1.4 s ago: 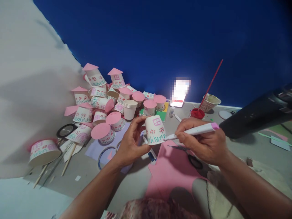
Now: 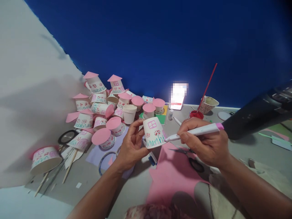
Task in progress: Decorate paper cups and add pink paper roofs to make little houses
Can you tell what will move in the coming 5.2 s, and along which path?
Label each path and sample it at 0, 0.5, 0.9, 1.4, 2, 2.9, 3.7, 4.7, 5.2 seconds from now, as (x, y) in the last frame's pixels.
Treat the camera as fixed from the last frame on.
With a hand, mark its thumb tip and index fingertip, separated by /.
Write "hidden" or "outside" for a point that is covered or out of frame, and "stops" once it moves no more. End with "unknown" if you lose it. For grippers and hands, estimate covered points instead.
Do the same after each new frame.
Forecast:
decorated paper cup without roof: (154, 133) (154, 132) (153, 132) (154, 133) (139, 136) (161, 143) (157, 141) (156, 139) (158, 136)
white marker with pink end: (195, 132) (199, 131) (207, 127) (202, 120) (200, 125) (172, 132) (170, 130) (169, 129) (174, 124)
left hand: (156, 148)/(146, 122) (155, 148)/(145, 121) (154, 150)/(144, 120) (153, 147)/(144, 122) (122, 141)/(147, 123) (165, 165)/(150, 122) (164, 160)/(150, 122) (163, 157)/(154, 123) (154, 151)/(153, 124)
right hand: (181, 132)/(180, 140) (182, 132)/(182, 138) (190, 126)/(189, 132) (187, 120)/(182, 114) (183, 126)/(177, 122) (166, 161)/(157, 131) (164, 153)/(158, 127) (164, 153)/(157, 128) (167, 148)/(163, 120)

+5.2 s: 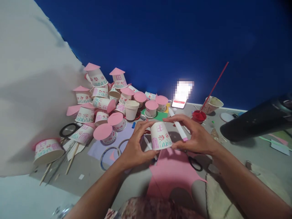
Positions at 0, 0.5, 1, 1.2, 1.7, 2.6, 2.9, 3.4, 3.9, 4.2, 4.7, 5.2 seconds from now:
decorated paper cup without roof: (161, 136) (155, 130) (151, 128) (147, 125) (144, 125) (155, 123) stops
white marker with pink end: (178, 125) (202, 124) (222, 118) (235, 98) (197, 135) (196, 130) (189, 129) (184, 136) (174, 149) (171, 154) (173, 155) (177, 148)
blue marker cap: hidden hidden hidden hidden hidden hidden hidden (151, 157) (150, 155) (152, 155) (158, 156) (162, 146)
left hand: (156, 149)/(156, 124) (151, 142)/(151, 120) (150, 141)/(146, 116) (145, 138)/(144, 116) (134, 126)/(148, 119) (155, 138)/(159, 125) (139, 150)/(143, 145) (150, 160)/(153, 155) (150, 155)/(153, 154) (153, 156)/(156, 155) (159, 158)/(163, 156) (160, 147)/(165, 144)
right hand: (169, 148)/(167, 120) (192, 127)/(185, 121) (212, 113)/(204, 111) (237, 91)/(219, 97) (194, 130)/(192, 137) (195, 128)/(189, 127) (194, 129)/(188, 125) (187, 134)/(181, 133) (174, 150)/(170, 148) (173, 155)/(167, 154) (171, 156)/(166, 155) (172, 147)/(168, 150)

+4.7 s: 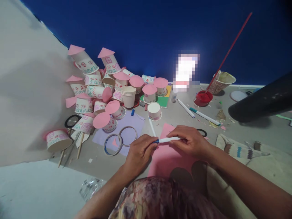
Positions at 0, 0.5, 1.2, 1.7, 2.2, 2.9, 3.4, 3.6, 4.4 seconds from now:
decorated paper cup without roof: (154, 111) (154, 111) (152, 107) (172, 123) (164, 109) (160, 116) stops
white marker with pink end: (171, 140) (174, 133) (185, 115) (190, 123) stops
blue marker cap: (156, 142) (160, 132) (175, 111) hidden hidden (175, 115) stops
black-handled scissors: (200, 133) (200, 133) (200, 133) (200, 133) (200, 133) (200, 133) (199, 138) (211, 138) (216, 139)
white marker with blue end: (152, 129) (152, 129) (152, 129) (152, 129) (152, 129) (152, 129) (149, 127) (147, 129) (144, 130)
left hand: (157, 143)/(162, 141) (158, 133)/(162, 130) (154, 117)/(147, 98) (167, 138)/(164, 109) (144, 130)/(140, 116) (163, 155)/(168, 145) (154, 150)/(159, 143) (158, 155)/(166, 145) (171, 162)/(163, 150)
right hand: (170, 141)/(165, 140) (171, 133)/(167, 135) (186, 115)/(184, 115) (174, 141)/(173, 111) (166, 120)/(169, 103) (189, 148)/(184, 144) (205, 143)/(203, 140) (221, 144)/(217, 141) (225, 142)/(218, 137)

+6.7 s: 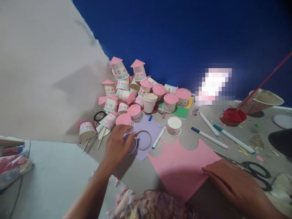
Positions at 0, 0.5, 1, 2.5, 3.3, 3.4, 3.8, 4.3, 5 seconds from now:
metal bangle: (129, 143) (129, 146) (192, 168) (197, 167) (196, 168) (196, 167) (198, 166) stops
left hand: (134, 134)/(133, 129) (137, 155)/(133, 134) (191, 181)/(201, 157) (201, 183)/(197, 152) (193, 177)/(192, 157) (193, 176)/(191, 156) (192, 174)/(193, 156) (195, 174)/(192, 154) (195, 176)/(192, 155)
right hand: (213, 176)/(203, 172) (208, 174)/(203, 173) (220, 162)/(214, 160) (224, 164)/(217, 163) (226, 166)/(218, 167) (226, 166)/(219, 167) (227, 166)/(219, 168) (226, 166)/(219, 167) (225, 167)/(221, 171)

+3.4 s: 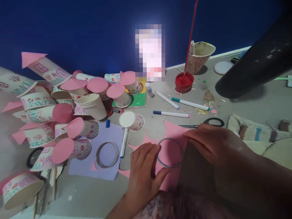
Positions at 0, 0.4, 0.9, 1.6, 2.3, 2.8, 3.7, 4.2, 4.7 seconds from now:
white marker with pink end: (172, 114) (172, 114) (172, 114) (172, 114) (172, 114) (172, 114) (177, 124) (204, 180) (208, 168)
blue marker cap: (157, 113) (157, 113) (157, 113) (157, 113) (157, 113) (157, 113) (162, 124) (166, 181) (154, 148)
left hand: (167, 166)/(160, 147) (167, 163)/(161, 145) (169, 162)/(160, 143) (169, 164)/(160, 146) (164, 164)/(169, 164) (161, 164)/(171, 167) (157, 174)/(160, 158) (173, 198)/(172, 195) (152, 149)/(152, 156)
right hand: (191, 138)/(187, 141) (192, 138)/(187, 142) (191, 138)/(188, 140) (191, 139)/(191, 143) (192, 138)/(188, 142) (190, 138)/(188, 142) (188, 129)/(190, 128) (207, 218)/(196, 203) unknown

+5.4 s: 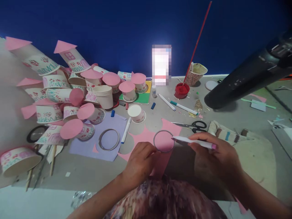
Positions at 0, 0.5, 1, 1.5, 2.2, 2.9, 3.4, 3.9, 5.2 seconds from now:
white marker with pink end: (195, 142) (172, 147) (168, 145) (174, 141) (174, 140) (172, 141) (165, 136) (190, 125) (183, 129)
metal bangle: (164, 141) (164, 141) (164, 141) (164, 141) (164, 141) (164, 141) (164, 141) (164, 141) (140, 141)
left hand: (157, 154)/(161, 155) (158, 158)/(161, 157) (160, 160)/(165, 154) (159, 160)/(160, 160) (159, 165)/(158, 162) (157, 162)/(161, 159) (157, 160)/(160, 160) (156, 157)/(160, 158) (141, 148)/(132, 125)
right hand: (192, 141)/(190, 142) (169, 149)/(166, 147) (164, 148)/(162, 146) (170, 141)/(170, 142) (168, 141)/(172, 140) (166, 144)/(169, 144) (161, 135)/(162, 140) (186, 122)/(186, 125) (189, 130)/(183, 129)

